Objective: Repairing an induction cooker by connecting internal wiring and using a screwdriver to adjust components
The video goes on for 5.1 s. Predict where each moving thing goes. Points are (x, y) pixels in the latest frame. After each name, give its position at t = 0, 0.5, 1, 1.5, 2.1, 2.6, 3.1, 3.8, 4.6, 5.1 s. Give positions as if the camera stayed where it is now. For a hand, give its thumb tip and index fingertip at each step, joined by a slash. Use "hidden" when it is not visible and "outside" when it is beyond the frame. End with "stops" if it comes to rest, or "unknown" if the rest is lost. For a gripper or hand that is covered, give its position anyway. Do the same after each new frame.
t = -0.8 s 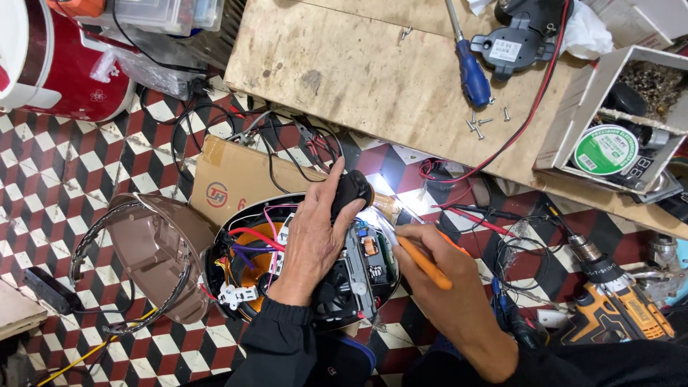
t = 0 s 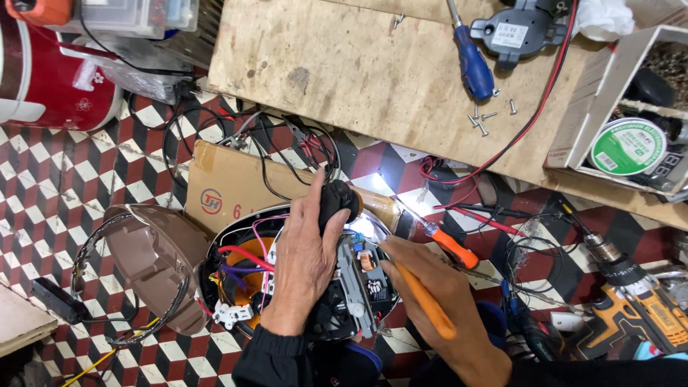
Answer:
orange-handled slim tool: (421, 296) (459, 299) (465, 288) (430, 298) (412, 302) (408, 298) (420, 287) (416, 275) hidden hidden
black flashlight: (338, 201) (337, 202) (349, 211) (337, 208) (337, 210) (337, 207) (336, 205) (332, 203) stops
left hand: (345, 215)/(321, 170) (341, 219)/(318, 174) (355, 233)/(335, 180) (335, 224)/(318, 181) (336, 226)/(316, 184) (338, 222)/(319, 179) (339, 218)/(320, 175) (339, 213)/(316, 171) (338, 206)/(317, 167) (335, 208)/(317, 168)
right hand: (386, 276)/(384, 244) (401, 275)/(401, 251) (410, 265)/(407, 241) (392, 275)/(391, 247) (395, 289)/(377, 245) (385, 267)/(381, 239) (384, 254)/(381, 236) (420, 296)/(403, 262) (421, 255)/(435, 254) (422, 256)/(434, 254)

